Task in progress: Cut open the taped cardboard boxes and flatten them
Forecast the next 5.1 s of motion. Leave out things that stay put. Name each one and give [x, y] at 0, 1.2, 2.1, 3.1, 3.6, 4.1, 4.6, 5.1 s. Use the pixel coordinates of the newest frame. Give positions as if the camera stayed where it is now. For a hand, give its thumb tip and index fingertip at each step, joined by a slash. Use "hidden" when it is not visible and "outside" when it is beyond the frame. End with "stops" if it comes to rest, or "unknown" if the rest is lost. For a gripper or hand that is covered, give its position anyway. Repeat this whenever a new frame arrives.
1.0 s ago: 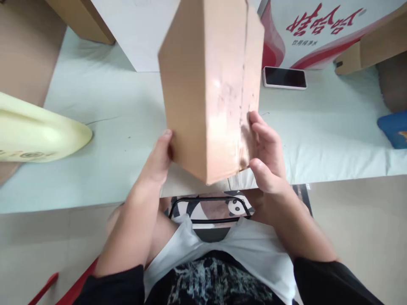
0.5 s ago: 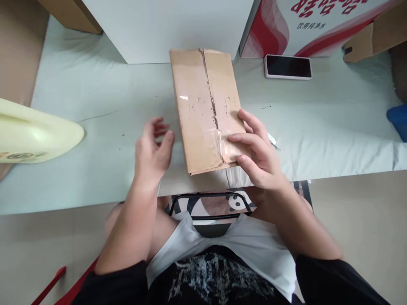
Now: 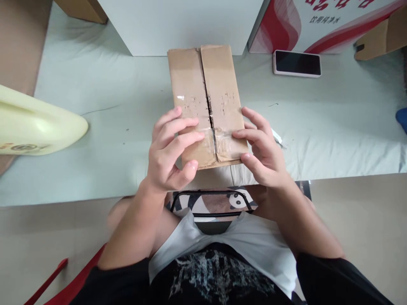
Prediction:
white utility knife: [275, 136] [275, 136] [275, 136] [273, 162] [270, 184] [266, 180] [279, 182] [308, 172]
left hand: [197, 163]/[206, 139] [198, 161]/[206, 141] [201, 162]/[207, 139] [209, 178]/[207, 139] [210, 176]/[208, 142] [211, 177]/[206, 143] [212, 179]/[206, 144] [212, 184]/[200, 141]
right hand: [240, 158]/[229, 139] [284, 226]/[287, 227] [278, 197]/[280, 201] unknown

